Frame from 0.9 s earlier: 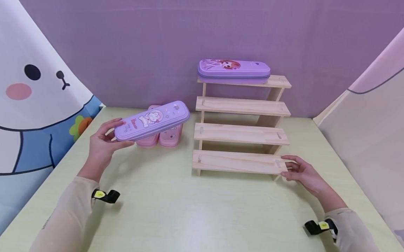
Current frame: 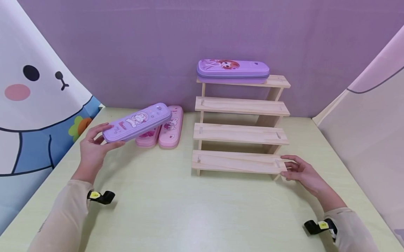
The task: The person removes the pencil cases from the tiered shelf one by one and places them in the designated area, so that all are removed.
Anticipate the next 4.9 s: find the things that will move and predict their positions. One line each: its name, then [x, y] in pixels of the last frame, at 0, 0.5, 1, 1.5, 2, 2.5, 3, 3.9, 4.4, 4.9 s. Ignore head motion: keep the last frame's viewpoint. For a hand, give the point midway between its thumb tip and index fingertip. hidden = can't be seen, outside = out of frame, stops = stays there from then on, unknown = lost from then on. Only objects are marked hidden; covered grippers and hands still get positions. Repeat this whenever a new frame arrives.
purple pencil case with bunny picture: [137, 122] [129, 122] [123, 122] [120, 119] [120, 116] [125, 118] [127, 123] [129, 123] stops
left hand: [114, 130] [109, 130] [105, 131] [103, 128] [106, 126] [114, 128] [119, 133] [123, 133] [126, 135] [129, 135]

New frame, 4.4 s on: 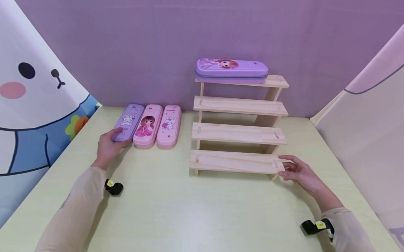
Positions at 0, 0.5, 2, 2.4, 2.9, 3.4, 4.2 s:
left hand: [124, 134] [127, 134] [125, 114] [133, 107] [149, 98] [165, 88] [184, 72]

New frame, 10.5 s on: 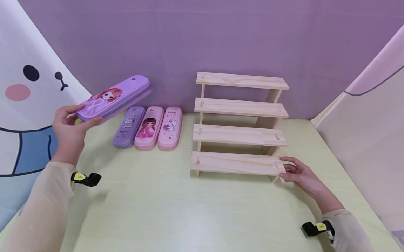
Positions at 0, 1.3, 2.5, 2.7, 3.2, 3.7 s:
purple pencil case with red-haired girl picture: [114, 98] [93, 114] [100, 123] [102, 123] [107, 124] [107, 123]
left hand: [87, 109] [74, 124] [88, 130] [91, 130] [99, 133] [100, 134]

